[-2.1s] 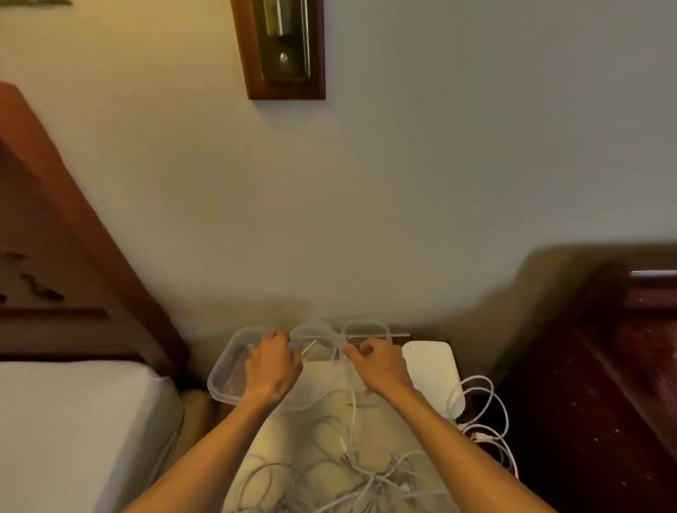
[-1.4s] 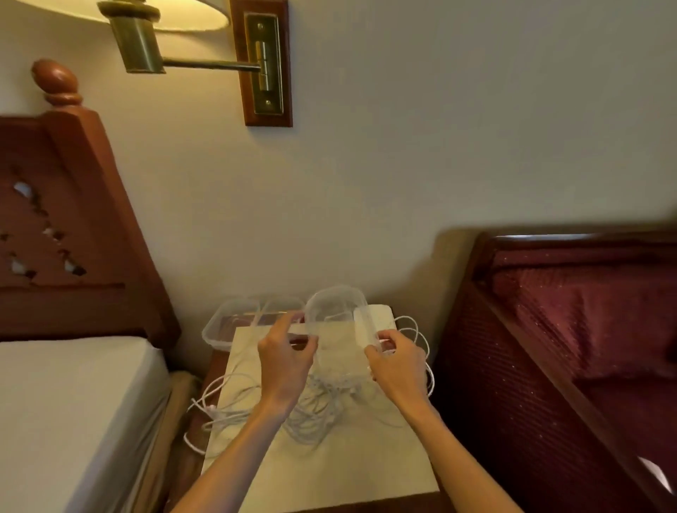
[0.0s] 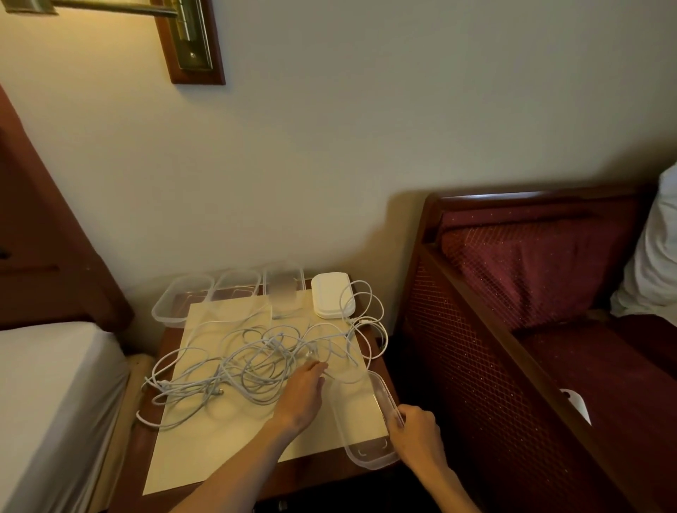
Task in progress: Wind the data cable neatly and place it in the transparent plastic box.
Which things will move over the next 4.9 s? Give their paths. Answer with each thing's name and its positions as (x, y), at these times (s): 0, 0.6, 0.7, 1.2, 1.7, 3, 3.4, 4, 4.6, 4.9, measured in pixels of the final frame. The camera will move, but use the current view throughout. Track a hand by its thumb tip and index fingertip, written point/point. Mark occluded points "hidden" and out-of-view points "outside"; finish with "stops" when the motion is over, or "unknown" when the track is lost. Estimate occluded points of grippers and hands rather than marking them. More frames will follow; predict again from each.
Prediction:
transparent plastic box: (366, 419) (339, 415) (339, 415) (339, 415) (339, 415) hidden hidden hidden hidden hidden
white data cable: hidden (309, 341) (316, 334) (249, 204) (211, 203) (172, 92) (177, 94) (201, 93) (203, 82) (254, 86)
left hand: (319, 375)/(328, 359) (303, 376)/(309, 353) (295, 374)/(304, 363) (229, 211)/(241, 217) (142, 276)/(151, 233) (113, 130)/(122, 145) (147, 198)/(161, 234) (169, 32)/(146, 81) (148, 84)/(160, 136) (160, 209)/(170, 240)
right hand: (393, 415)/(391, 428) (331, 338)/(325, 329) (331, 333)/(328, 338) (262, 207)/(261, 207) (265, 169)/(262, 191) (252, 71)/(253, 83) outside (199, 73)/(156, 117) (226, 21)/(214, 21) (276, 12)/(266, 16)

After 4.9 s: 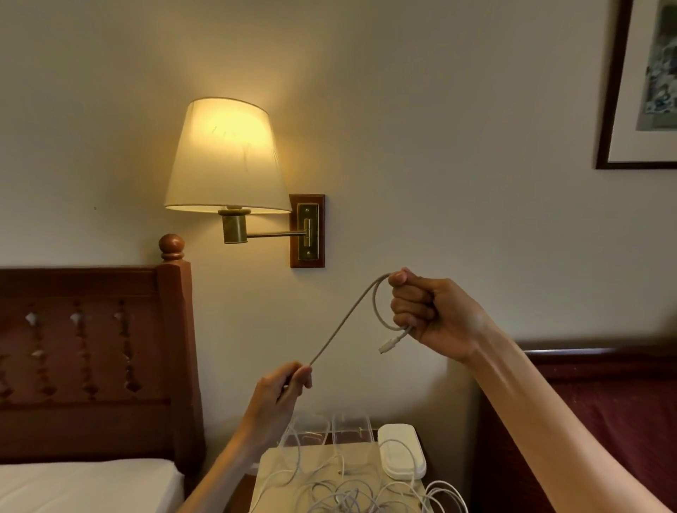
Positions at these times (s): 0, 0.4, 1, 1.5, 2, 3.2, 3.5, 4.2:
white data cable: (383, 300) (364, 328) (370, 329) (373, 322) (367, 326) (379, 318) (373, 352) (361, 356)
left hand: (309, 366)/(310, 389) (368, 344)/(362, 358) (337, 312)/(334, 340) (378, 343)/(359, 365) (329, 317)/(333, 345) (330, 357)/(331, 389) (360, 384)/(344, 417) (320, 326)/(310, 350)
right hand: (401, 272)/(403, 282) (362, 299)/(347, 327) (384, 295)/(392, 312) (366, 295)/(357, 320) (376, 293)/(373, 309) (396, 283)/(391, 296) (364, 327)/(359, 347) (374, 321)/(374, 338)

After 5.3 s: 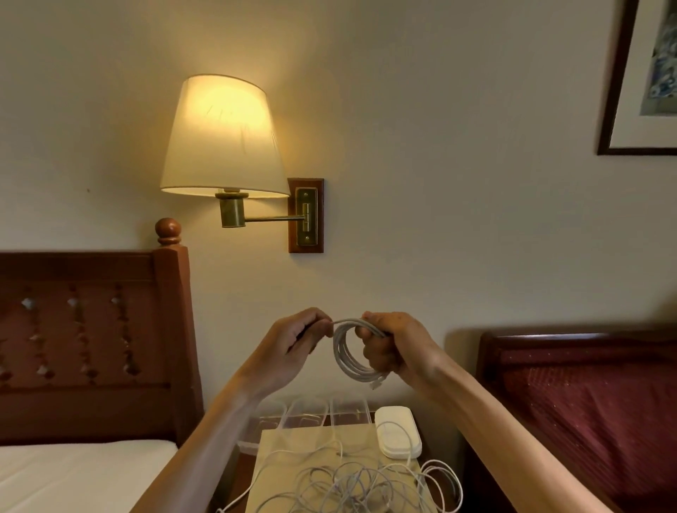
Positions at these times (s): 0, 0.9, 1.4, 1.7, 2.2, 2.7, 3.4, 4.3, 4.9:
white data cable: (359, 350) (352, 330) (345, 324) (343, 324) (335, 324) (339, 331) (337, 335) (408, 486) outside
left hand: (326, 323)/(334, 335) (341, 335)/(352, 344) (322, 350)/(326, 305) (340, 348)/(344, 339) (313, 296)/(328, 329) (322, 303)/(334, 338) (312, 308)/(325, 337) (354, 498)/outside outside
right hand: (369, 313)/(366, 337) (368, 303)/(362, 323) (360, 294)/(356, 312) (359, 289)/(348, 314) (358, 326)/(352, 329) (349, 333)/(354, 331) (355, 366)/(364, 317) (419, 483)/(409, 500) outside

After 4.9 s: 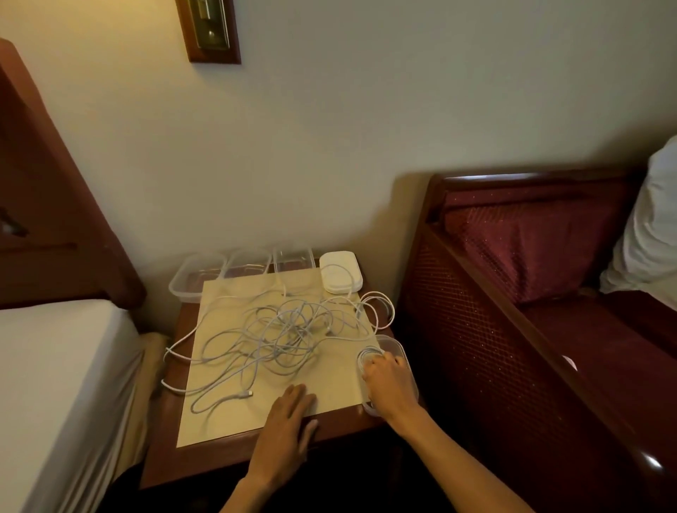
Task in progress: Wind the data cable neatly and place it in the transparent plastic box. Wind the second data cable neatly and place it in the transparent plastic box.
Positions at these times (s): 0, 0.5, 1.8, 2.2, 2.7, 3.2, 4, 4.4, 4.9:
transparent plastic box: (295, 267) (295, 267) (288, 239) (312, 294) (317, 382) (311, 366) stops
white data cable: hidden hidden hidden hidden hidden hidden (325, 294) (335, 315) (291, 248)
left hand: (317, 417)/(313, 392) (318, 417)/(317, 394) (285, 354)/(274, 339) (282, 347)/(275, 332) (267, 356)/(268, 334) (271, 334)/(269, 320) (273, 317)/(274, 322) (259, 281)/(261, 285) (285, 262)/(294, 252)
right hand: (370, 383)/(367, 370) (369, 376)/(366, 373) (303, 263)/(296, 267) (325, 355)/(313, 345) (334, 451)/(318, 438) (323, 364)/(318, 356) (332, 276)/(327, 278) (340, 334)/(340, 337) (300, 243)/(299, 249)

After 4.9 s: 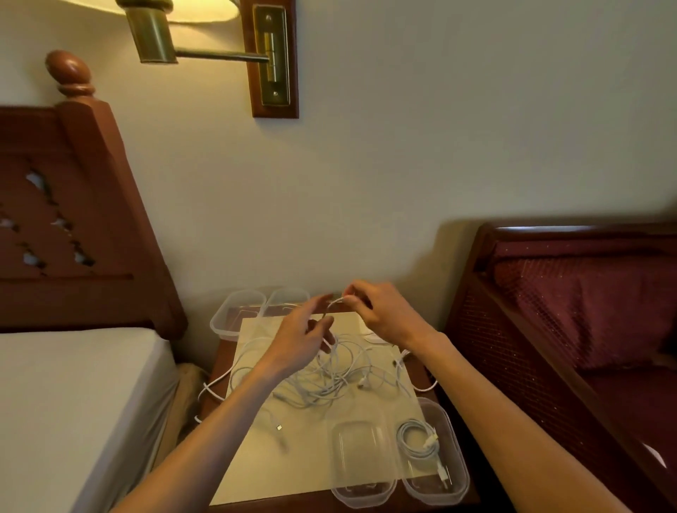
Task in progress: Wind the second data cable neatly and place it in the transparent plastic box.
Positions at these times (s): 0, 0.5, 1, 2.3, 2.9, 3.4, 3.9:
white data cable: (336, 301) (309, 211) (317, 208) (341, 216) (317, 186) (348, 205) (350, 228)
left hand: (330, 316)/(339, 306) (236, 170)/(252, 178) (298, 230)/(302, 210) (319, 211)/(321, 226) (270, 169)/(270, 182) (310, 278)/(298, 301) (337, 187)/(328, 220)
right hand: (346, 297)/(345, 303) (368, 278)/(360, 290) (338, 213)/(327, 224) (367, 218)/(365, 241) (365, 205)/(378, 221) (394, 147)/(371, 145) (341, 208)/(309, 228)

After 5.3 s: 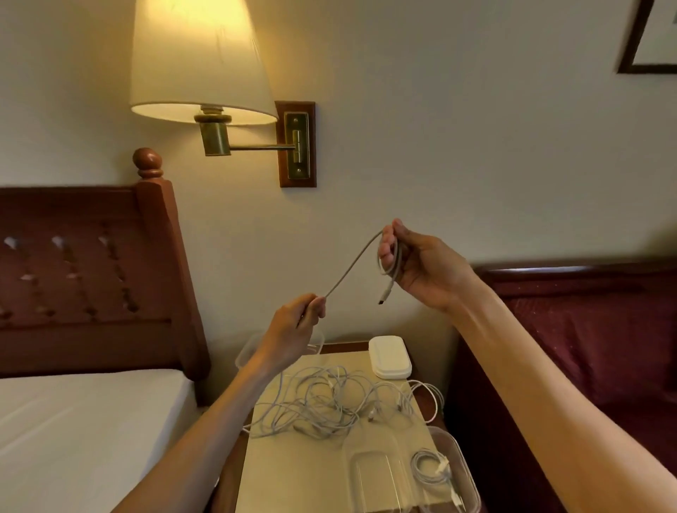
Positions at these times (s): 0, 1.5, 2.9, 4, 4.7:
white data cable: (387, 255) (379, 231) (387, 241) (413, 229) (377, 286)
left hand: (319, 297)/(320, 320) (335, 304)/(333, 328) (366, 313)/(340, 338) (333, 288)/(329, 310) (358, 259)/(348, 274)
right hand: (392, 223)/(387, 232) (388, 198)/(382, 209) (387, 208)/(375, 223) (429, 197)/(423, 209) (367, 262)/(363, 290)

